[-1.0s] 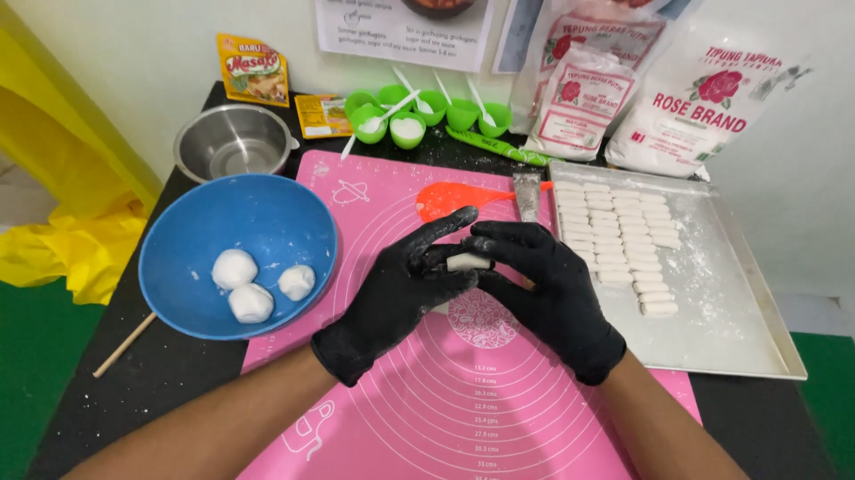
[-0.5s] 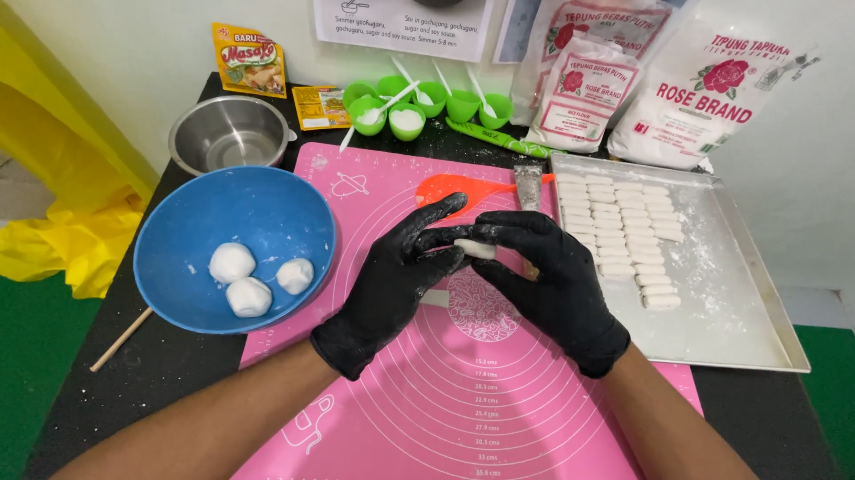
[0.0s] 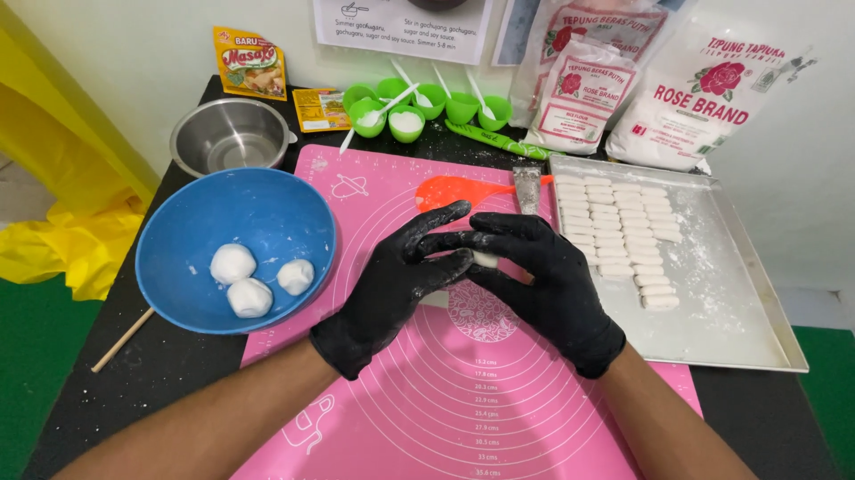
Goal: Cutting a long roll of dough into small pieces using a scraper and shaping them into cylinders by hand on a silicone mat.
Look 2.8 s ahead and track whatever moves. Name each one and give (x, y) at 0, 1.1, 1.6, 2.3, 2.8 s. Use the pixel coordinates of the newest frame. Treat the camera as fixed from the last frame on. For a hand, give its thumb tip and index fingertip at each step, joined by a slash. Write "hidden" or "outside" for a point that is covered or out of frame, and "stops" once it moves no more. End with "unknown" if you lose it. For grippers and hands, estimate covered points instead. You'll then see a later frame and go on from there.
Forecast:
small white dough piece: (482, 259) (465, 250) (471, 244) (456, 239) (465, 249)
left hand: (466, 256)/(461, 206) (466, 253)/(456, 208) (464, 244)/(464, 213) (470, 246)/(468, 222) (468, 257)/(476, 240)
right hand: (467, 269)/(474, 235) (470, 268)/(477, 237) (473, 258)/(483, 231) (475, 256)/(488, 231) (482, 260)/(489, 231)

